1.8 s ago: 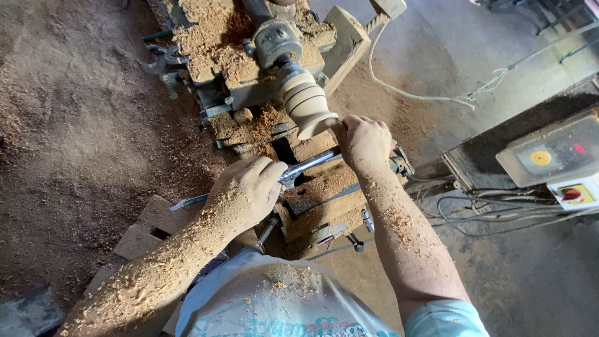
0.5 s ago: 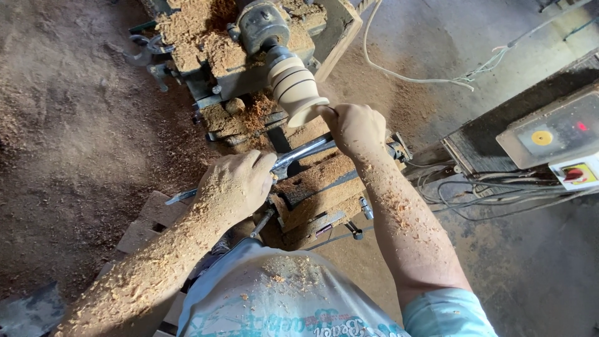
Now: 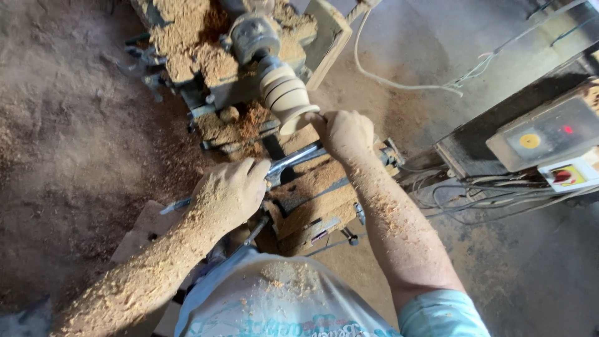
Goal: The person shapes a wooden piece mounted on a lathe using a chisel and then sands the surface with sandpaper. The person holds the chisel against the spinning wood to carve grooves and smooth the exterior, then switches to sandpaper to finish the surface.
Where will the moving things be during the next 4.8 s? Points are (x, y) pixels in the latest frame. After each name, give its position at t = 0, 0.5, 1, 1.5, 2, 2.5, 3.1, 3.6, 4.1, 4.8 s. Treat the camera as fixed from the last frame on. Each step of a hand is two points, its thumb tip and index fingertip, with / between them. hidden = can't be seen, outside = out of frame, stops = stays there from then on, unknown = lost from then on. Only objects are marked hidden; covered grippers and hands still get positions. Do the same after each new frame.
left hand: (261, 182)/(266, 170) (262, 184)/(267, 169) (264, 179)/(263, 180) (261, 180)/(266, 171) (261, 181)/(268, 169) (260, 185)/(268, 172) (260, 184)/(270, 172) (260, 180)/(269, 169) (293, 187)/(288, 168) (275, 161)/(275, 153)
right hand: (309, 122)/(323, 136) (314, 113)/(326, 127) (307, 113)/(320, 135) (313, 111)/(323, 129) (307, 111)/(321, 137) (312, 112)/(324, 129) (313, 114)/(321, 131) (324, 106)/(325, 125) (287, 185)/(284, 179) (325, 145)/(328, 145)

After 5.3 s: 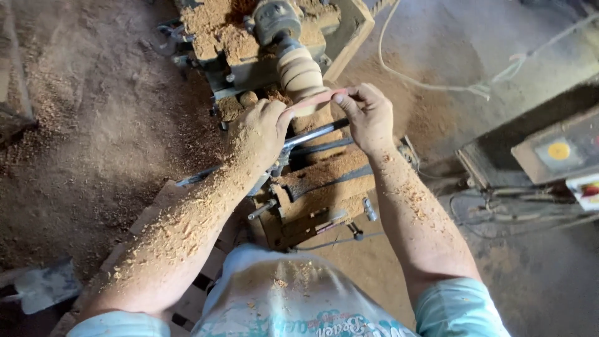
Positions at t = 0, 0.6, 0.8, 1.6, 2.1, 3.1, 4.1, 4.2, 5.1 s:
reddish sandpaper strip: (314, 99) (310, 101) (316, 97) (302, 93) (300, 93) (299, 82) (294, 75) (292, 72) (290, 72)
left hand: (294, 113)/(280, 112) (292, 111)/(278, 118) (296, 110)/(283, 117) (284, 95)/(274, 99) (280, 95)/(272, 98) (291, 83)/(272, 88) (285, 77)/(270, 84) (282, 78)/(267, 83) (276, 72)/(266, 79)
right hand: (335, 96)/(341, 95) (331, 94)/(340, 95) (336, 88)/(345, 90) (320, 79)/(339, 96) (317, 79)/(335, 93) (309, 75)/(329, 82) (306, 68)/(325, 77) (300, 65)/(321, 73) (308, 61)/(323, 70)

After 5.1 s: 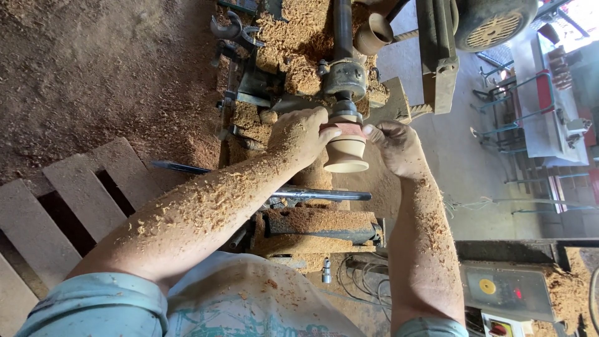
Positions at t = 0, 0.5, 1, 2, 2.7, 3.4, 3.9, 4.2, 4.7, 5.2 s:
reddish sandpaper strip: (346, 131) (356, 143) (353, 131) (353, 127) (355, 127) (355, 128) (355, 128) (359, 135) stops
left hand: (340, 129)/(322, 126) (347, 140)/(332, 131) (334, 140)/(335, 132) (328, 146)/(346, 123) (327, 147)/(350, 122) (331, 146)/(347, 127) (329, 144)/(348, 125) (332, 150)/(350, 135) (334, 145)/(356, 126) (331, 149)/(355, 130)
right hand: (363, 130)/(371, 144) (370, 142)/(374, 161) (369, 126)/(369, 141) (363, 123)/(366, 139) (366, 123)/(367, 140) (367, 124)/(368, 145) (365, 126)/(369, 146) (370, 131)/(371, 150) (367, 126)/(367, 148) (369, 132)/(368, 148)

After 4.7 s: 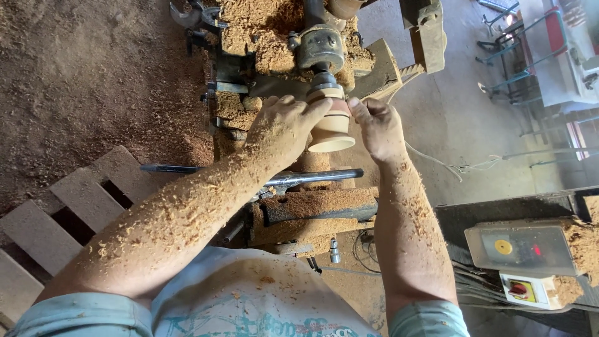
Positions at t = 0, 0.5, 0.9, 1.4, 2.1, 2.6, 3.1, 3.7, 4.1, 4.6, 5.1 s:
reddish sandpaper strip: (339, 106) (340, 110) (342, 125) (330, 120) (328, 117) (329, 114) (322, 102) (331, 123) (331, 109) (329, 92) (328, 89)
left hand: (312, 124)/(332, 100) (310, 129)/(331, 104) (318, 135)/(334, 120) (332, 134)/(320, 112) (321, 117)/(302, 118) (321, 111)/(303, 111) (312, 104)/(296, 99) (322, 120)/(307, 113) (318, 104)/(306, 104) (322, 85)/(305, 81) (319, 84)/(302, 78)
right hand: (347, 99)/(350, 122) (351, 105)/(353, 122) (350, 118)/(353, 136) (355, 105)/(358, 122) (337, 109)/(351, 125) (341, 107)/(353, 123) (331, 94)/(342, 112) (343, 116)/(352, 134) (352, 96)/(356, 115) (336, 80)/(341, 95) (339, 80)/(346, 97)

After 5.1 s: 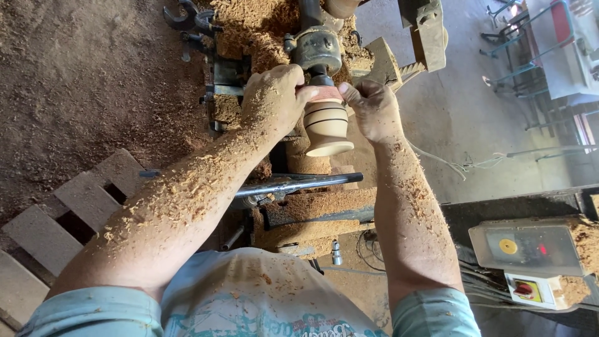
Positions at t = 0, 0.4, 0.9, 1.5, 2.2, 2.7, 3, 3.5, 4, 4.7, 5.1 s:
left hand: (316, 89)/(299, 83) (317, 92)/(301, 85) (317, 95)/(305, 101) (306, 91)/(305, 102) (298, 93)/(296, 100) (317, 97)/(305, 100) (314, 96)/(304, 99) (309, 98)/(306, 94) (311, 88)/(303, 94) (308, 89)/(296, 95) (293, 88)/(290, 94)
right hand: (336, 85)/(344, 101) (339, 84)/(346, 95) (346, 92)/(359, 92) (335, 95)/(344, 94) (327, 97)/(336, 93) (334, 95)/(344, 94) (331, 92)/(340, 92) (327, 90)/(337, 92) (344, 83)/(348, 81) (323, 98)/(336, 95) (320, 93)/(329, 92)

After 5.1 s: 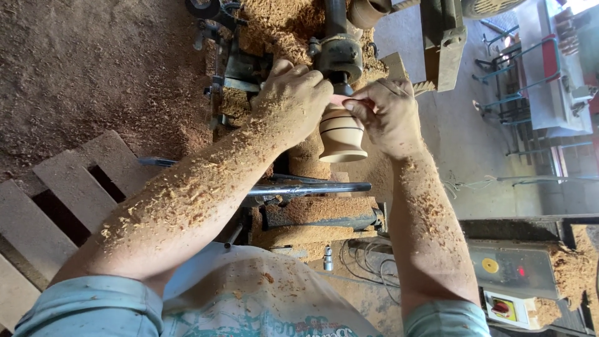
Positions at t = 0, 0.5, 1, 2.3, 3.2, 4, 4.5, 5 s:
reddish sandpaper strip: (341, 100) (345, 103) (349, 96) (350, 116) (353, 114) (354, 114) (356, 116) (361, 126)
left hand: (318, 93)/(315, 98) (325, 123)/(324, 103) (344, 96)/(327, 92) (346, 118)/(334, 116) (322, 142)/(346, 115) (325, 139)/(349, 116) (323, 133)/(346, 121) (327, 140)/(342, 133)
right hand: (343, 101)/(352, 102) (351, 104)/(361, 101) (362, 85)/(366, 94) (364, 108)/(365, 121) (360, 105)/(361, 123) (362, 106)/(363, 124) (364, 109)/(366, 120) (364, 116)/(365, 127)

